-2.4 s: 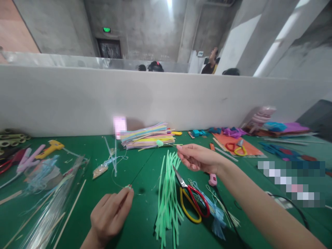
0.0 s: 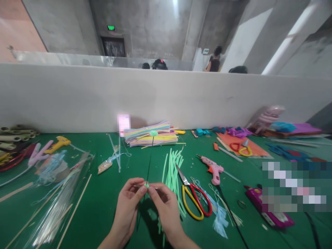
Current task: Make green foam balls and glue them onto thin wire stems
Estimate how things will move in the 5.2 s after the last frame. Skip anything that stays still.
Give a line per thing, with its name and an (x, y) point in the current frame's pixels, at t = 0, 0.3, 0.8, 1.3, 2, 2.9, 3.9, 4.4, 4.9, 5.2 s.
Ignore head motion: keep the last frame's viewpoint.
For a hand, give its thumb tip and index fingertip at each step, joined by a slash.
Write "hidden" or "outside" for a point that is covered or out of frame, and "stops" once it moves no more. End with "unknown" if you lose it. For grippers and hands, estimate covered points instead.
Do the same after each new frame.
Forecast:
dark wire stem with green balls: (148, 177) (148, 177) (148, 179) (144, 179) (157, 153) (157, 155) (130, 159) (130, 157) (131, 167) (130, 176)
thin silver wire: (136, 185) (131, 179) (133, 182) (138, 187) (137, 131) (140, 129) (158, 157) (157, 157) (162, 149) (155, 158)
left hand: (146, 186)/(141, 181) (146, 184)/(141, 176) (147, 186)/(141, 176) (136, 159)/(128, 146) (132, 145)/(139, 135) (135, 147)/(144, 138) (148, 164)/(161, 157) (148, 165)/(159, 158) (144, 173)/(156, 172) (147, 182)/(155, 176)
right hand: (148, 186)/(146, 187) (147, 187)/(148, 186) (146, 190)/(149, 189) (144, 192)/(146, 193) (167, 146)/(164, 159) (157, 148)/(155, 164) (169, 159)/(166, 165) (163, 162)/(164, 165) (164, 174)/(163, 177) (160, 183)/(159, 183)

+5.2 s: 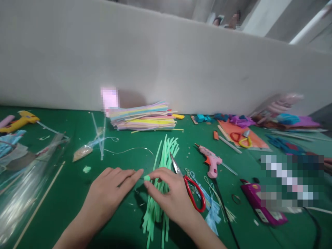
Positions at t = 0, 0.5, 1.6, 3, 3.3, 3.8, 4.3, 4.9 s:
dark wire stem with green balls: (106, 172) (108, 174) (99, 178) (90, 200) (91, 203) (89, 199) (92, 200) (93, 203)
thin silver wire: (144, 149) (138, 156) (140, 148) (132, 159) (134, 170) (131, 151) (135, 151) (136, 152)
left hand: (131, 180)/(142, 171) (130, 181)/(140, 173) (127, 179)/(137, 169) (129, 185)/(138, 172) (130, 186)/(138, 176) (127, 184)/(136, 177) (131, 187)/(139, 181) (133, 186)/(140, 179)
right hand: (148, 182)/(147, 182) (148, 181)/(145, 181) (146, 181)/(144, 171) (147, 182)/(147, 183) (146, 186)/(142, 180) (155, 171)/(150, 171) (141, 191)/(142, 189) (147, 185)/(142, 181)

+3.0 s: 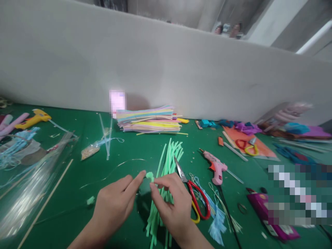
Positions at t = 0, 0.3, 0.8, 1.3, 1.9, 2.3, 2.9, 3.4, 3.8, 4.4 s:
dark wire stem with green balls: (99, 198) (100, 200) (97, 196) (100, 197) (102, 200) (99, 199) (97, 199) (99, 201) (92, 200) (99, 202)
thin silver wire: (139, 160) (141, 171) (138, 152) (142, 152) (143, 154) (144, 154) (144, 149) (147, 153) (139, 146) (144, 153)
left hand: (135, 185)/(144, 173) (136, 186)/(144, 177) (134, 184)/(142, 178) (138, 187)/(145, 182) (139, 187)/(146, 181) (140, 189)/(144, 187) (136, 187)/(145, 182) (140, 195)/(145, 203) (133, 188)/(143, 183) (141, 197)/(146, 199)
right hand: (154, 184)/(153, 184) (152, 187)/(148, 181) (162, 172)/(156, 173) (148, 192)/(149, 190) (153, 186)/(149, 182) (151, 189)/(145, 181) (169, 170)/(163, 163) (149, 200)/(144, 190) (160, 183)/(157, 182) (153, 187)/(147, 185)

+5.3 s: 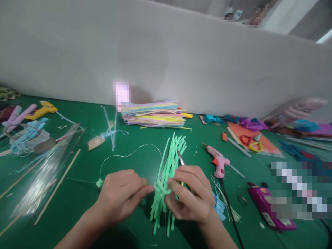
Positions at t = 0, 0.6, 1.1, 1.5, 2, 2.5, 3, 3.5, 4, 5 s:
dark wire stem with green balls: (106, 184) (105, 185) (103, 186) (103, 186) (103, 185) (103, 185) (105, 186) (105, 186) (108, 187) (112, 189)
thin silver wire: (152, 145) (146, 148) (149, 143) (140, 162) (151, 144) (151, 143) (152, 145) (152, 147) (151, 149) (150, 161)
left hand: (150, 185)/(151, 185) (148, 183)/(141, 195) (145, 182)/(141, 193) (143, 185)/(145, 195) (145, 184)/(146, 189) (144, 182)/(146, 186) (145, 188)/(149, 191) (147, 189)/(149, 193) (147, 193)/(149, 201) (155, 205)/(152, 213)
right hand: (173, 186)/(168, 186) (157, 179)/(155, 188) (163, 173)/(157, 168) (157, 185)/(150, 181) (162, 180)/(161, 181) (166, 185)/(162, 184) (155, 184)/(154, 187) (158, 184)/(148, 185) (156, 188)/(144, 186) (154, 196)/(153, 191)

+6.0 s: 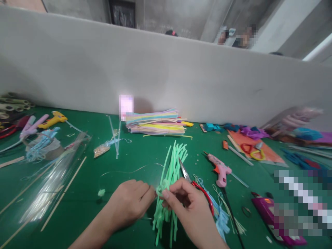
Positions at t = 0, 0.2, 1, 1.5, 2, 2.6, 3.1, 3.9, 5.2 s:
thin silver wire: (142, 167) (142, 171) (148, 165) (153, 159) (154, 157) (152, 153) (147, 166) (148, 153) (149, 155)
left hand: (152, 192)/(149, 200) (153, 196)/(151, 201) (155, 198)/(165, 194) (158, 199)/(164, 190) (153, 197)/(160, 187) (148, 191)/(157, 182) (151, 193)/(151, 199) (153, 188)/(156, 176) (151, 190)/(156, 177)
right hand: (161, 189)/(168, 198) (157, 184)/(156, 186) (170, 181)/(164, 177) (168, 184)/(163, 175) (162, 197)/(158, 186) (182, 189)/(179, 189) (161, 186)/(149, 186) (166, 182)/(166, 180) (161, 189)/(158, 182)

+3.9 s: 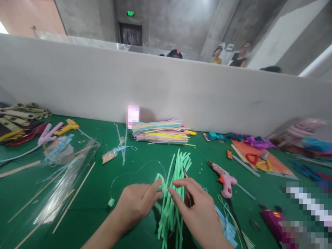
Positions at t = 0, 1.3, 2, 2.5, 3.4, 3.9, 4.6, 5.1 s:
thin silver wire: (154, 160) (155, 162) (156, 160) (151, 166) (146, 165) (151, 158) (152, 156) (142, 168)
left hand: (159, 194)/(161, 182) (157, 196)/(162, 184) (152, 192)/(155, 196) (151, 187)/(160, 175) (152, 190)/(159, 181) (156, 189)/(159, 188) (152, 190)/(156, 192) (151, 194)/(155, 200)
right hand: (172, 188)/(171, 186) (167, 195)/(164, 188) (163, 186)/(161, 188) (164, 198)/(158, 190) (173, 183)/(168, 182) (164, 189)/(167, 188) (171, 182)/(163, 185) (156, 181)/(156, 186)

